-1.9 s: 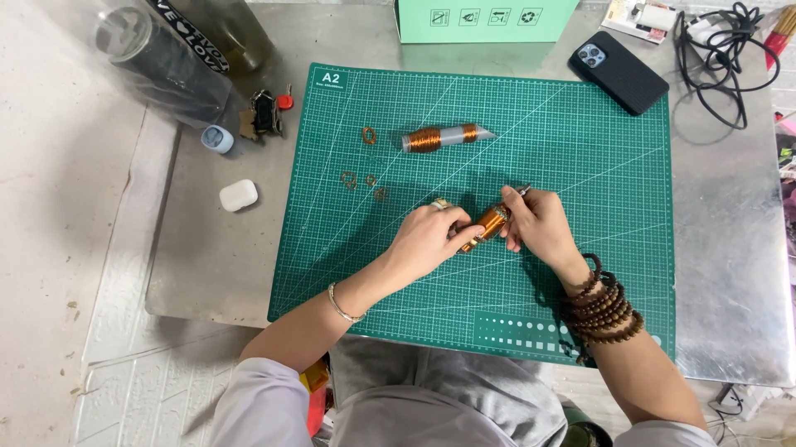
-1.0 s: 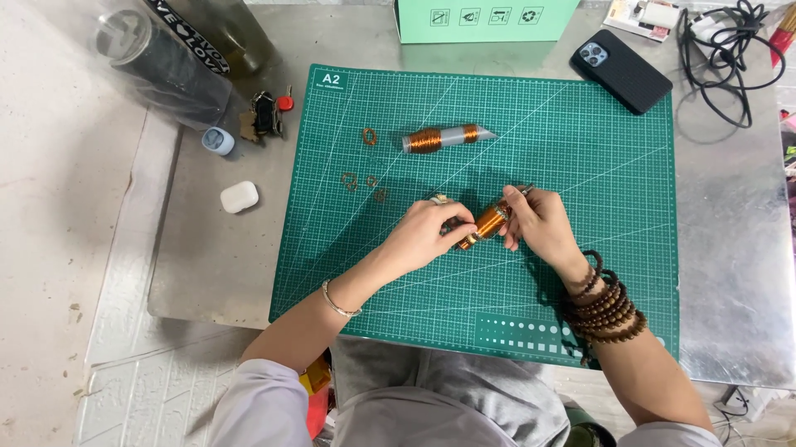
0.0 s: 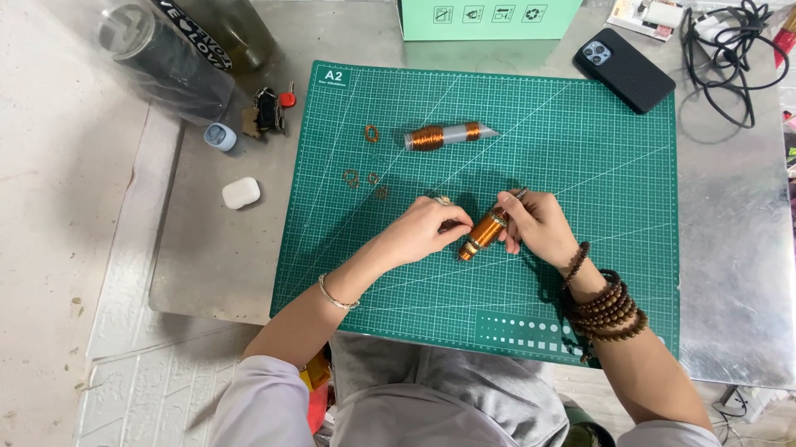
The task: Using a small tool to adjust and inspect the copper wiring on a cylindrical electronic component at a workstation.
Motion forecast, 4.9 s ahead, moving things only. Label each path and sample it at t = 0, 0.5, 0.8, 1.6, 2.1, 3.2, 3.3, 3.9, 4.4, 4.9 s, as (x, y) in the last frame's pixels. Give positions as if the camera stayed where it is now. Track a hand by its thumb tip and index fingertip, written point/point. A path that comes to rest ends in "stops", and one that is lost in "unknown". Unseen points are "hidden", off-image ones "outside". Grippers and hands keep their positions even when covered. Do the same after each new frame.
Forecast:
left hand: (465, 232)/(471, 230) (467, 237)/(467, 240) (466, 241)/(466, 245) (465, 245)/(465, 248) (473, 238)/(474, 238) (471, 244)/(472, 245) (469, 250)/(471, 249) (473, 247)/(474, 246) stops
right hand: (506, 194)/(496, 214) (502, 194)/(495, 218) (499, 197)/(497, 224) (499, 201)/(499, 231) (508, 197)/(503, 219) (509, 198)/(501, 220) (506, 204)/(499, 226) (504, 199)/(502, 230) (505, 199)/(503, 227) (502, 199)/(503, 235)

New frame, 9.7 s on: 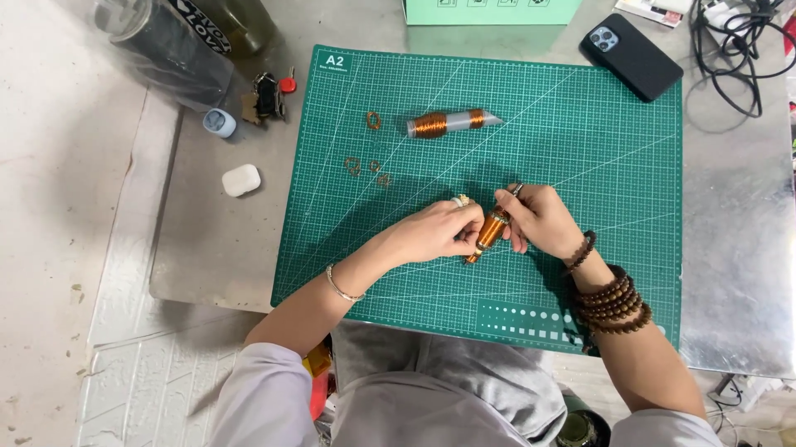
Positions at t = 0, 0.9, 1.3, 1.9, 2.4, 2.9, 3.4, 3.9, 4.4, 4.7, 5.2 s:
copper-wound motor rotor with metal shaft: (491, 230) (492, 227) (491, 229) (492, 228) (491, 228) (491, 224) (488, 223) (484, 213) (484, 218) (492, 221) (491, 222)
left hand: (472, 241)/(472, 243) (477, 236)/(477, 235) (475, 239)/(471, 239) (472, 235)/(472, 236) (471, 239)/(471, 239) (477, 228)/(473, 228) (476, 228)/(472, 229) (469, 218)/(466, 214) (472, 220)/(467, 219) (482, 227)/(479, 221) (481, 226)/(482, 217)
right hand: (499, 193)/(504, 227) (499, 192)/(504, 227) (499, 193)/(504, 226) (502, 192)/(505, 223) (501, 193)/(504, 221) (504, 187)/(507, 216) (502, 187)/(505, 217) (494, 178)/(500, 206) (490, 182)/(503, 212) (495, 183)/(507, 212) (495, 182)/(509, 216)

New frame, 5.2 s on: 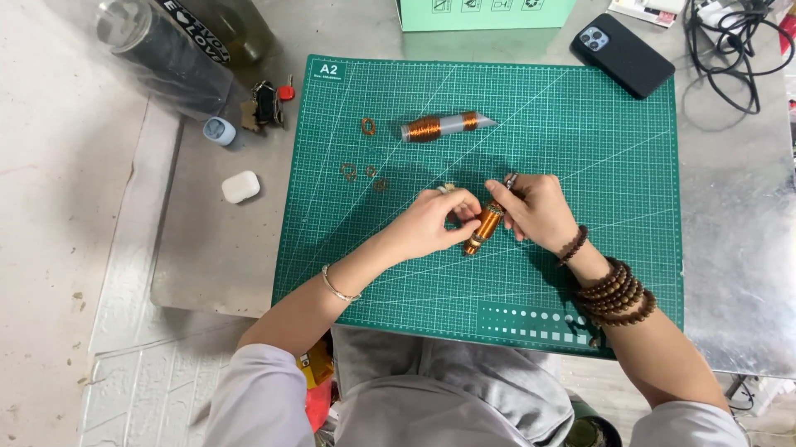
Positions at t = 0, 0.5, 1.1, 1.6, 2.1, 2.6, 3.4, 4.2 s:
copper-wound motor rotor with metal shaft: (488, 222) (486, 223) (486, 223) (485, 223) (486, 220) (485, 226) (492, 235) (495, 240)
left hand: (477, 227)/(479, 218) (475, 236)/(472, 231) (474, 226)/(473, 225) (473, 221)/(473, 220) (472, 221)/(473, 217) (474, 232)/(466, 233) (475, 240)/(474, 240) (483, 250)/(486, 248)
right hand: (490, 183)/(505, 216) (490, 182)/(505, 215) (491, 184)/(503, 218) (491, 186)/(504, 218) (496, 182)/(505, 214) (492, 187)/(501, 218) (508, 189)/(501, 215) (495, 199)/(507, 232)

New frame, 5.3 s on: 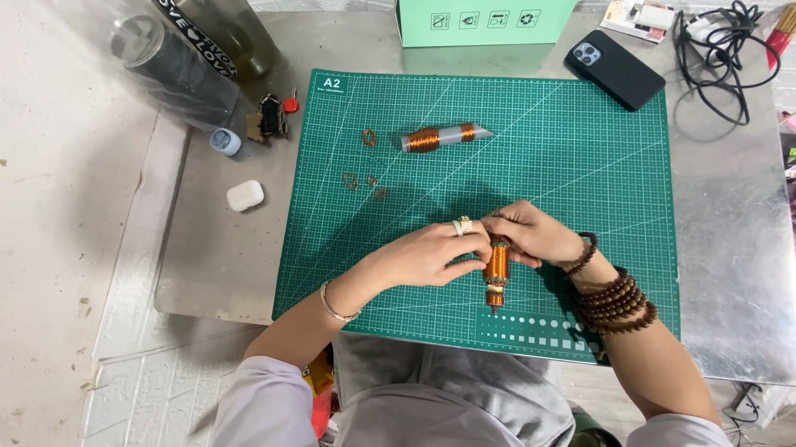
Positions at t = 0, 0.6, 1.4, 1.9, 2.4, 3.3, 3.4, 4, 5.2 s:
copper-wound motor rotor with metal shaft: (498, 263) (498, 270) (505, 265) (506, 265) (499, 272) (497, 256) (499, 251) (496, 245) (478, 209)
left hand: (483, 263)/(484, 264) (483, 273)/(483, 273) (490, 268)/(492, 269) (490, 269)/(492, 270) (488, 272)/(485, 273) (482, 259)/(483, 257) (482, 249)/(483, 243) (489, 246)/(497, 259) (486, 229)/(476, 205)
right hand: (482, 220)/(498, 254) (482, 234)/(506, 258) (483, 225)/(506, 255) (485, 224)/(508, 256) (483, 232)/(503, 258) (490, 215)/(500, 246) (498, 203)/(504, 237) (523, 201)/(508, 223) (492, 208)/(500, 202)

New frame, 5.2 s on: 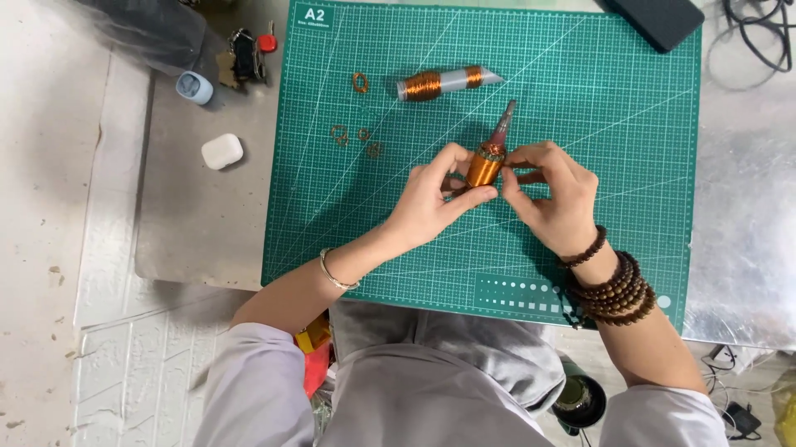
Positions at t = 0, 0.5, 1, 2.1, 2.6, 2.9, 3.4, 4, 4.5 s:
left hand: (493, 192)/(482, 164) (494, 201)/(485, 174) (497, 205)/(481, 172) (499, 208)/(480, 179) (499, 212)/(481, 185) (496, 206)/(482, 178) (495, 203)/(480, 178) (495, 200)/(479, 177) (486, 184)/(489, 168)

